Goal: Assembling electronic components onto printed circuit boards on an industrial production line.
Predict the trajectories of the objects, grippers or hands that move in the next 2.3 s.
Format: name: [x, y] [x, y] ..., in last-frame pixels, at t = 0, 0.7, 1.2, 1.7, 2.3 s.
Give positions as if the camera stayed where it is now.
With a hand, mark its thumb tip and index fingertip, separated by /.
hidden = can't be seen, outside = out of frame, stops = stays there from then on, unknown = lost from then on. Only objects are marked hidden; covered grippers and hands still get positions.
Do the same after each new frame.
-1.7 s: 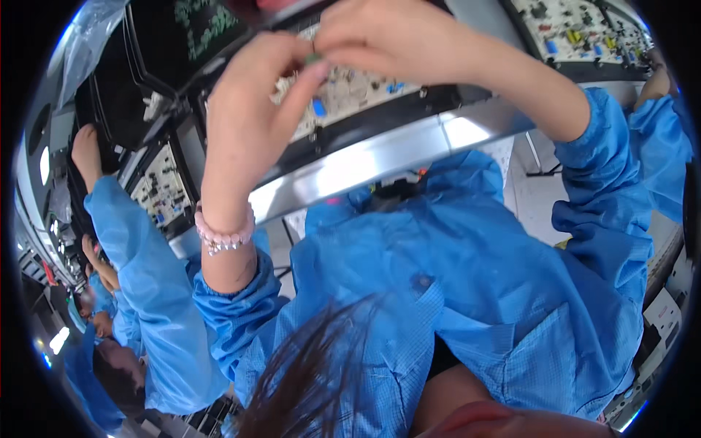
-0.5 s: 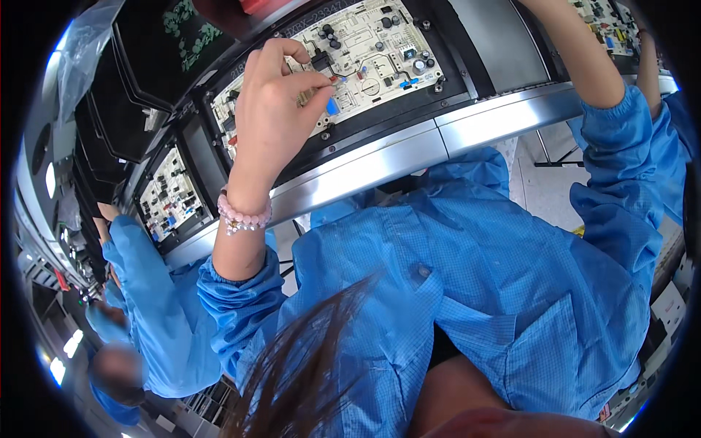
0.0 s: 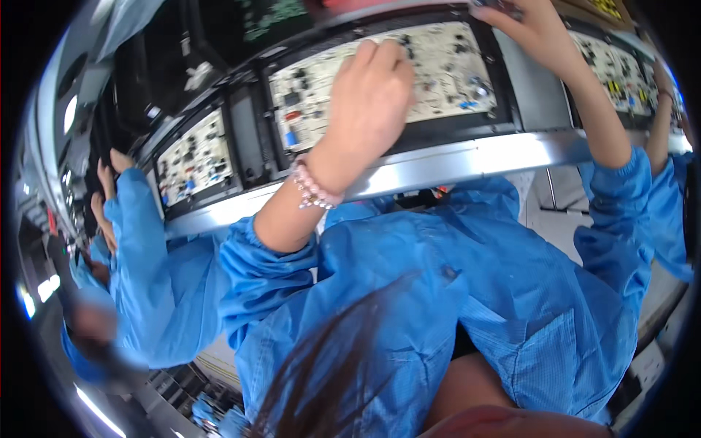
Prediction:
small grey rectangular component: [506, 9] [491, 57] hidden hidden hidden
long white connector: hidden [195, 71] [218, 110] [302, 127] [305, 123]
left hand: [410, 95]/[399, 84] [189, 78]/[187, 77] [224, 112]/[214, 86] [297, 133]/[296, 126] [292, 125]/[296, 105]
right hand: [484, 13]/outside [498, 48]/[475, 39] [499, 66]/[479, 54] [485, 70]/[476, 63] [487, 70]/[481, 64]

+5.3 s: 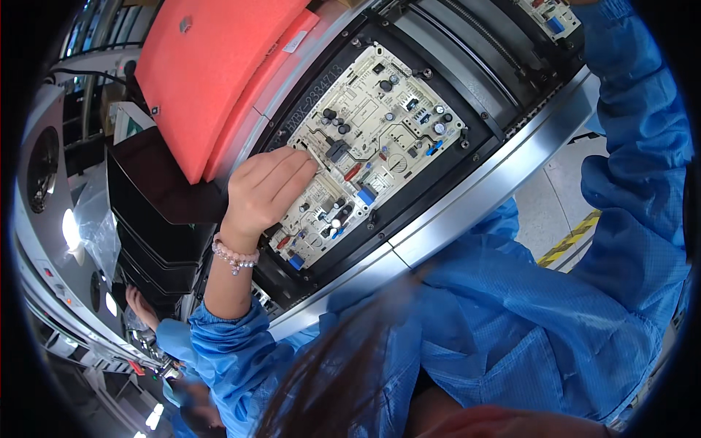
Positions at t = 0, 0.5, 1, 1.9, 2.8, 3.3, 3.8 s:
yellow and black transformer: hidden hidden hidden [379, 209] [396, 140] [399, 145] [375, 187]
long white connector: hidden hidden hidden hidden [222, 284] [231, 266] [243, 232]
left hand: [298, 178]/[309, 161] [306, 174]/[319, 159] [142, 233]/[127, 224] [168, 244]/[164, 239] [224, 276]/[215, 267] [239, 247]/[233, 252] [241, 222]/[241, 207]

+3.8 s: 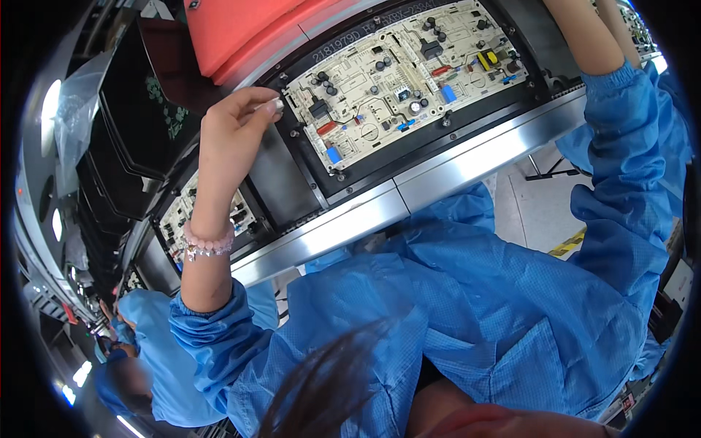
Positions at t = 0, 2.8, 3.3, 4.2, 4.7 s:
long white connector: [276, 105] [294, 108] stops
yellow and black transformer: hidden hidden [428, 49] [414, 68] [407, 85]
left hand: [270, 103]/[273, 92] [133, 106]/[141, 96] [159, 135]/[158, 129] [121, 157]/[120, 140] [290, 150]/[293, 141]
right hand: outside outside [430, 78]/[388, 42] [430, 78]/[387, 58] [422, 93]/[391, 76]

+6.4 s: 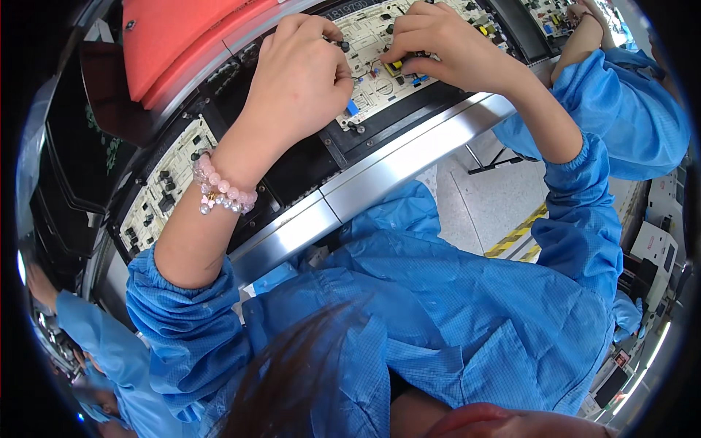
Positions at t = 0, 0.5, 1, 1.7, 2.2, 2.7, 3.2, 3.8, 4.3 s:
yellow and black transformer: [395, 65] [363, 74] [367, 73] [374, 68] stops
small grey rectangular component: hidden hidden hidden hidden hidden [291, 12] [414, 24] [402, 53] hidden
left hand: [337, 73]/[337, 74] [314, 87]/[313, 80] [314, 83]/[320, 79] [84, 157]/[75, 140] [117, 153]/[113, 147] [97, 154]/[97, 144] [121, 218]/[118, 203] [198, 221]/[202, 204] [195, 224]/[195, 210]
right hand: [403, 61]/[395, 58] [381, 75]/[370, 70] [383, 70]/[379, 65] outside outside [304, 13]/[274, 1] [417, 25]/[403, 12] [402, 49]/[392, 46] [403, 48]/[392, 45]

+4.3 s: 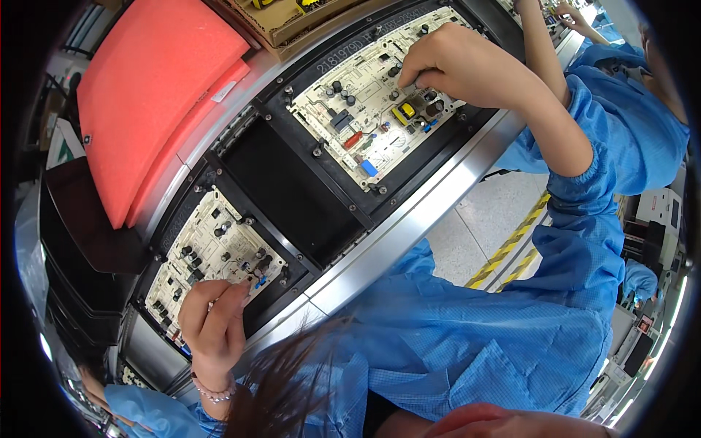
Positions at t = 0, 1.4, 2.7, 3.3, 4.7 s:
small green disc component: [249, 284] hidden hidden [216, 346] [214, 276]
left hand: [240, 297]/[240, 287] [277, 355]/[281, 348] [272, 327]/[276, 315] [213, 353]/[209, 351] [100, 268]/[94, 268]
right hand: [418, 79]/[405, 77] [427, 72]/[407, 75] [410, 78]/[377, 67] [295, 230]/[272, 183] [228, 275]/[217, 274]

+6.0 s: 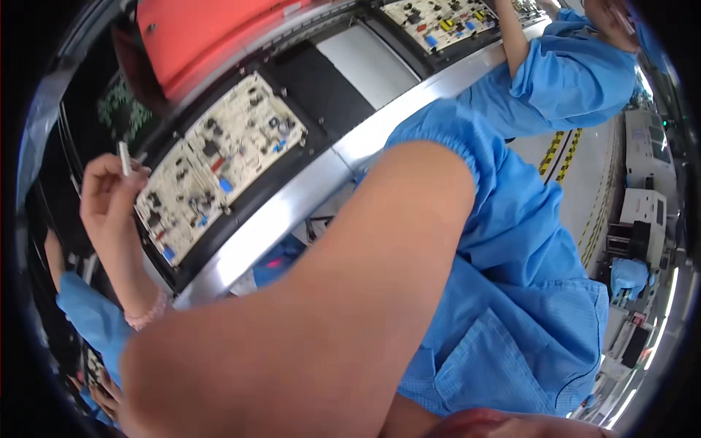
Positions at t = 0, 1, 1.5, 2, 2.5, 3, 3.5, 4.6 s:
long white connector: [125, 159] [187, 128] [202, 148] [207, 141] [214, 133] [214, 133] [214, 133] hidden
yellow and black transformer: hidden hidden hidden hidden hidden [282, 67] [293, 66] [264, 95]
left hand: [127, 173]/[122, 163] [193, 135]/[187, 143] [194, 146]/[194, 156] [200, 142]/[197, 155] unknown
right hand: outside/[163, 431] outside unknown

